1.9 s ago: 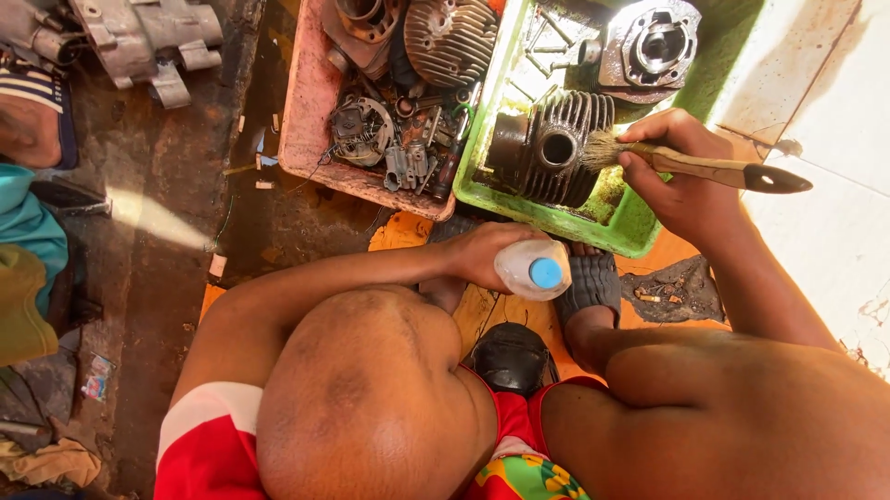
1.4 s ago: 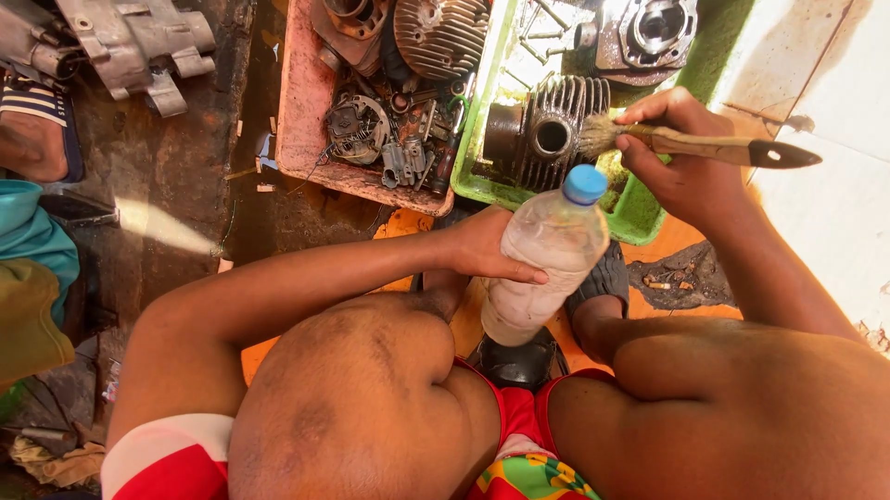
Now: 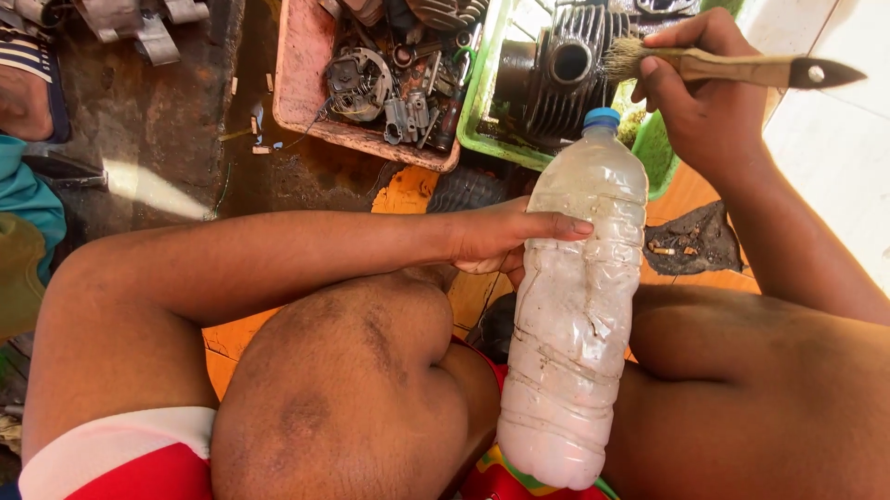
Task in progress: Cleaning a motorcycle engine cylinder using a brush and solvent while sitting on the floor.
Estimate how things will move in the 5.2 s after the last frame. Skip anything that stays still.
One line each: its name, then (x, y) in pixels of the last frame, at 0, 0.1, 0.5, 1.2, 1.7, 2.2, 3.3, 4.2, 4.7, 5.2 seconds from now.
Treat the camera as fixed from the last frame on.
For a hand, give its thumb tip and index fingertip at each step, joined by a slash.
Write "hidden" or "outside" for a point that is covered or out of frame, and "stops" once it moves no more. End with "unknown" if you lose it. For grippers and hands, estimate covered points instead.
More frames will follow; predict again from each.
wooden-handled paintbrush with black tip: (726, 68) (737, 71) (733, 60) (707, 55) (701, 73) (714, 59) (687, 91) outside outside outside
clear plastic bottle with blue cap: (574, 306) (575, 305) (571, 305) (564, 305) (561, 301) (561, 296) (544, 290) (540, 271) (555, 250) (571, 245)
left hand: (576, 233)/(593, 248) (577, 235)/(595, 248) (572, 231)/(587, 244) (564, 232)/(583, 240) (558, 235)/(579, 237) (561, 232)/(581, 238) (538, 226)/(559, 229) (538, 231)/(552, 230) (552, 259)/(555, 247) (543, 258)/(570, 234)
right hand: (648, 62)/(664, 44) (653, 58)/(670, 41) (653, 77)/(646, 67) (608, 96)/(612, 76) (598, 107)/(604, 92) (648, 80)/(636, 57) (592, 100)/(610, 86) (629, 5)/outside (602, 10)/outside (636, 32)/(630, 2)

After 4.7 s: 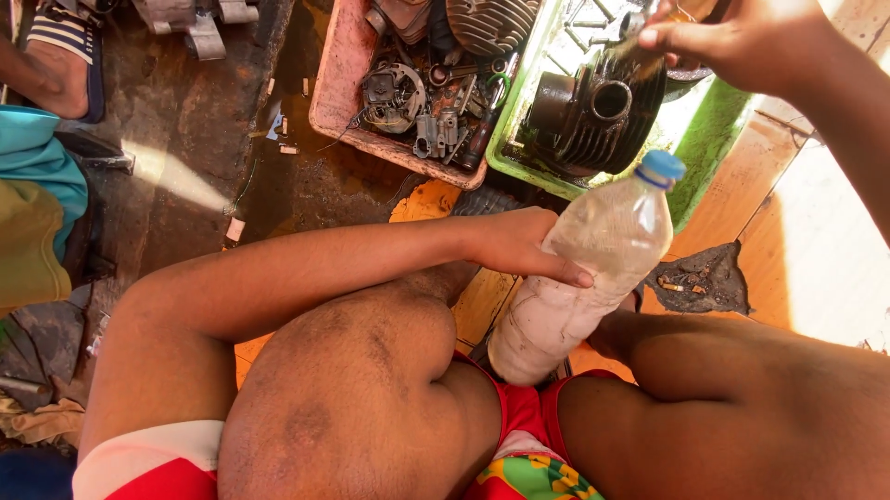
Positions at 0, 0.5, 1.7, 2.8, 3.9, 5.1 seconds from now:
wooden-handled paintbrush with black tip: (670, 17) (744, 41) (569, 94) (563, 86) (563, 79) (543, 101)
clear plastic bottle with blue cap: (581, 275) (595, 270) (540, 269) stops
black finned engine cylinder: (598, 107) (598, 107) (598, 107) (595, 140) (595, 140) (603, 146)
left hand: (576, 283)/(577, 270) (562, 279)/(591, 258) (499, 291)/(539, 234) (573, 137)/(557, 68) (573, 137)/(565, 89) (552, 126)/(566, 109)
right hand: (649, 44)/(658, 32) (684, 70)/(682, 41) (562, 114)/(569, 106) (558, 106)/(560, 103) (560, 100)/(557, 84) (552, 117)/(560, 101)

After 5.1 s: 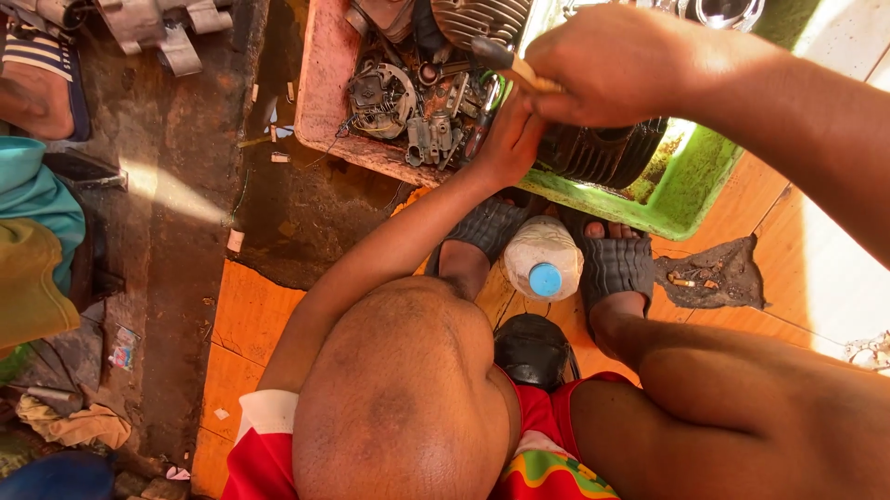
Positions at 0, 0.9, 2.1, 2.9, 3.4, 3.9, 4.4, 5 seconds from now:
wooden-handled paintbrush with black tip: (535, 81) (596, 19) (762, 130) (717, 14) outside (776, 2) (773, 99) (708, 232)
black finned engine cylinder: (598, 139) (604, 120) (603, 109) (603, 122) (604, 120) (606, 126) (607, 124) (605, 133)
left hand: (547, 105)/(561, 86) (559, 93)/(566, 69) (558, 99)/(557, 69) (560, 108)/(560, 76) (559, 108)/(560, 76) (557, 118)/(558, 86) stops
right hand: (546, 98)/(554, 79) (570, 34)/(575, 29) (699, 111)/(717, 111) (652, 15)/(663, 49) outside outside/(724, 20) (716, 71)/(705, 97) (659, 196)/(670, 215)

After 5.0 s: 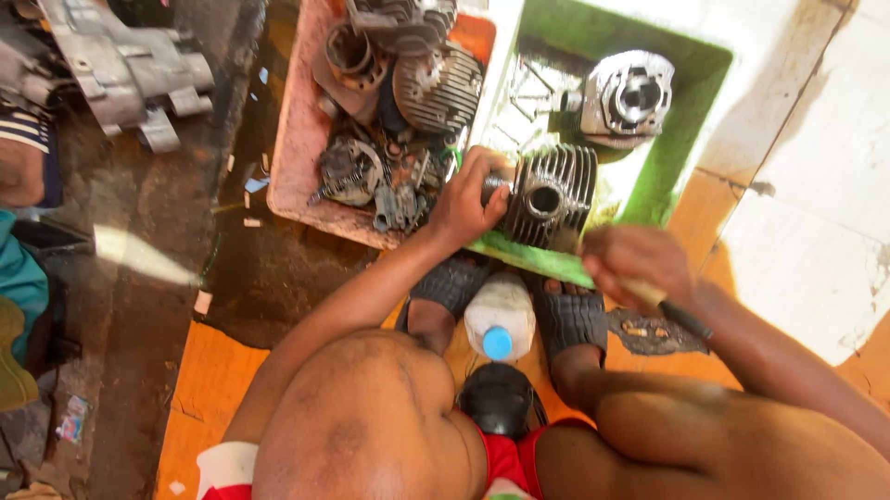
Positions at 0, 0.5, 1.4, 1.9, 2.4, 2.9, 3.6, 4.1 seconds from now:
wooden-handled paintbrush with black tip: (633, 283) (644, 264) (657, 237) (621, 298) (674, 245) (657, 211) (676, 206) (682, 172)
right hand: (590, 252)/(602, 268) (601, 248)/(601, 253) (622, 222)/(611, 225) (595, 270)/(591, 267) (638, 219)/(634, 224) (629, 190)/(627, 204) (652, 184)/(645, 199) (647, 152)/(644, 171)

